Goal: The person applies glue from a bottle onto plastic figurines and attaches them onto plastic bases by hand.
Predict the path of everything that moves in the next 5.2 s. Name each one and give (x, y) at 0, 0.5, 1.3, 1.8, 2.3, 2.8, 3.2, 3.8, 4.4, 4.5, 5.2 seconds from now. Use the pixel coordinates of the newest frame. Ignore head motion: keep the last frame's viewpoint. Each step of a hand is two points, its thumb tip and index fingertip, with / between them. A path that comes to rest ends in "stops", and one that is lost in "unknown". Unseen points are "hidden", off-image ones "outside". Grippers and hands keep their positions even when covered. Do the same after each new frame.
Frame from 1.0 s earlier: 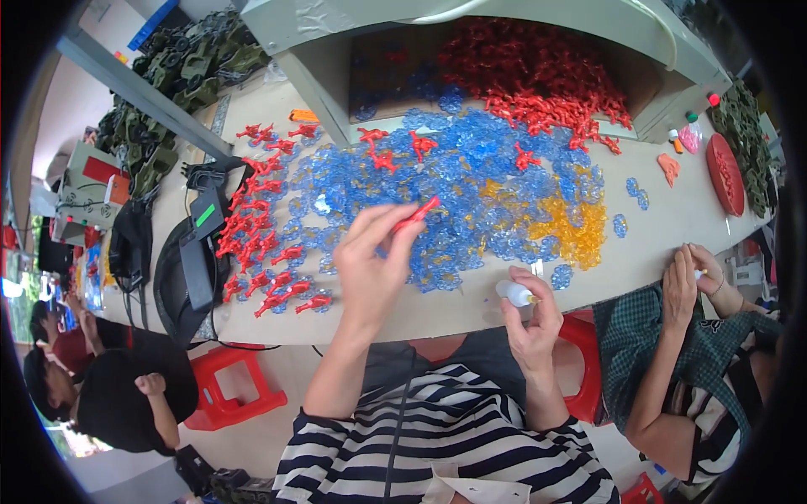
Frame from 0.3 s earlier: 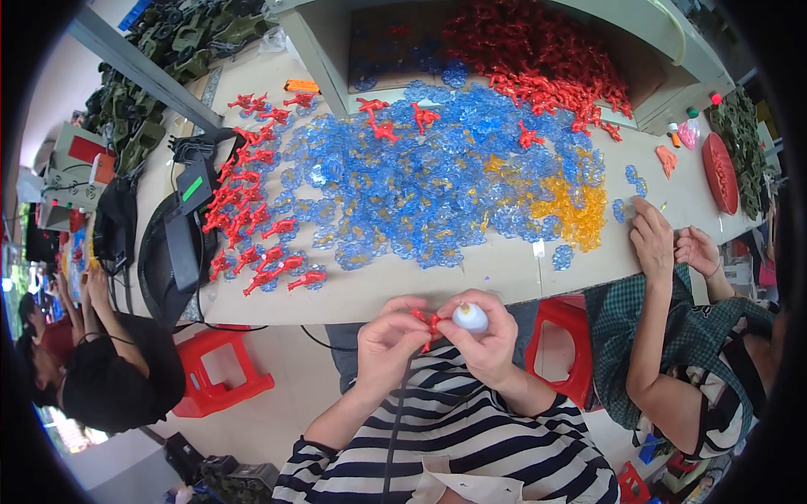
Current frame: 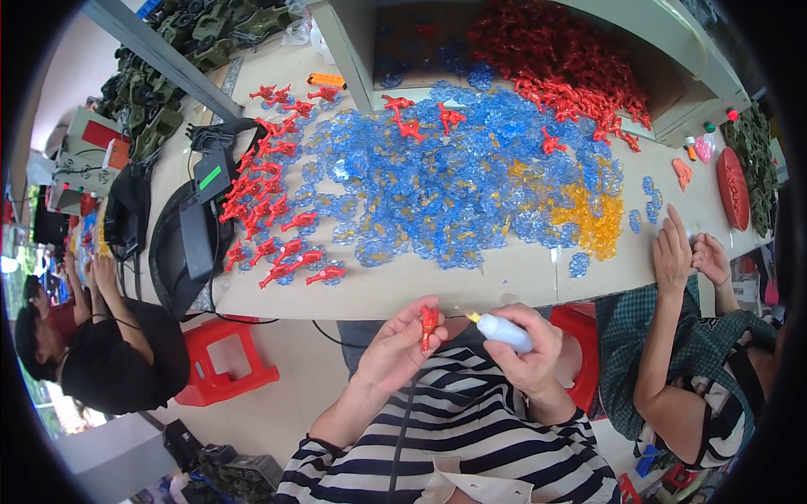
white glue bottle: (502, 331) (496, 340) (497, 340) (520, 262) stops
red plastic figurine: (429, 325) (424, 323) (431, 324) (427, 320) (410, 318) (397, 318) (419, 323) (434, 335) (440, 338) (442, 338) (444, 345)
translucent blue plastic base: hidden hidden hidden hidden (447, 257) (442, 283) (442, 311) (456, 327) (458, 347) (461, 346) (457, 353)
left hand: (415, 323)/(430, 297) (408, 318)/(430, 297) (418, 321)/(442, 295) (410, 324)/(429, 295) (395, 323)/(405, 299) (388, 325)/(400, 302) (411, 325)/(428, 307) (421, 337)/(438, 323) (431, 342)/(430, 332) (433, 342)/(431, 333) (442, 345)/(439, 338)
right hand: (476, 346)/(494, 309) (471, 349)/(487, 319) (476, 350)/(488, 322) (507, 273)/(521, 252) (455, 275)/(455, 261) (444, 293)/(451, 265) (449, 319)/(444, 294) (464, 335)/(455, 310) (461, 349)/(458, 336) (463, 348)/(460, 337) (454, 357)/(462, 340)

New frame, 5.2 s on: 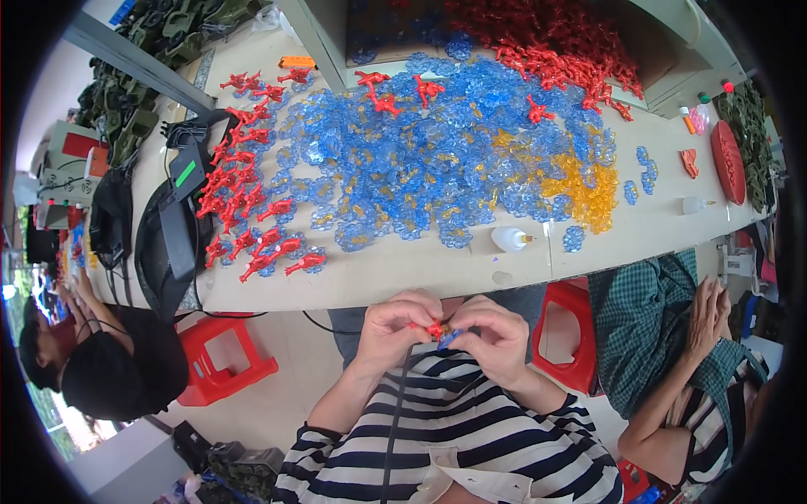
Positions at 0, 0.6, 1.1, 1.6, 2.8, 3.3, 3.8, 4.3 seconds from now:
white glue bottle: (509, 239) (509, 239) (509, 239) (509, 239) (509, 239) (509, 238) (532, 256) (502, 319)
red plastic figurine: (434, 330) (433, 343) (429, 347) (430, 348) hidden hidden (269, 266) (269, 266)
translucent blue plastic base: (449, 338) (437, 356) (430, 361) (431, 362) hidden hidden hidden (286, 278)
red plastic figurine: (385, 103) (385, 103) (385, 103) (385, 103) (385, 103) (385, 103) (404, 146) (413, 290)
left hand: (433, 329)/(430, 322) (424, 351)/(412, 346) (423, 352)/(414, 352) (424, 355)/(413, 354) (300, 276)/(277, 262) (348, 132)/(352, 107) (390, 155)/(395, 141) (415, 298)/(416, 274)
right hand: (446, 341)/(454, 324) (441, 353)/(446, 341) (438, 357)/(440, 344) (436, 363)/(442, 347) (517, 275)/(552, 244) (500, 246)/(512, 226) (508, 263)/(521, 236) (478, 326)/(492, 294)

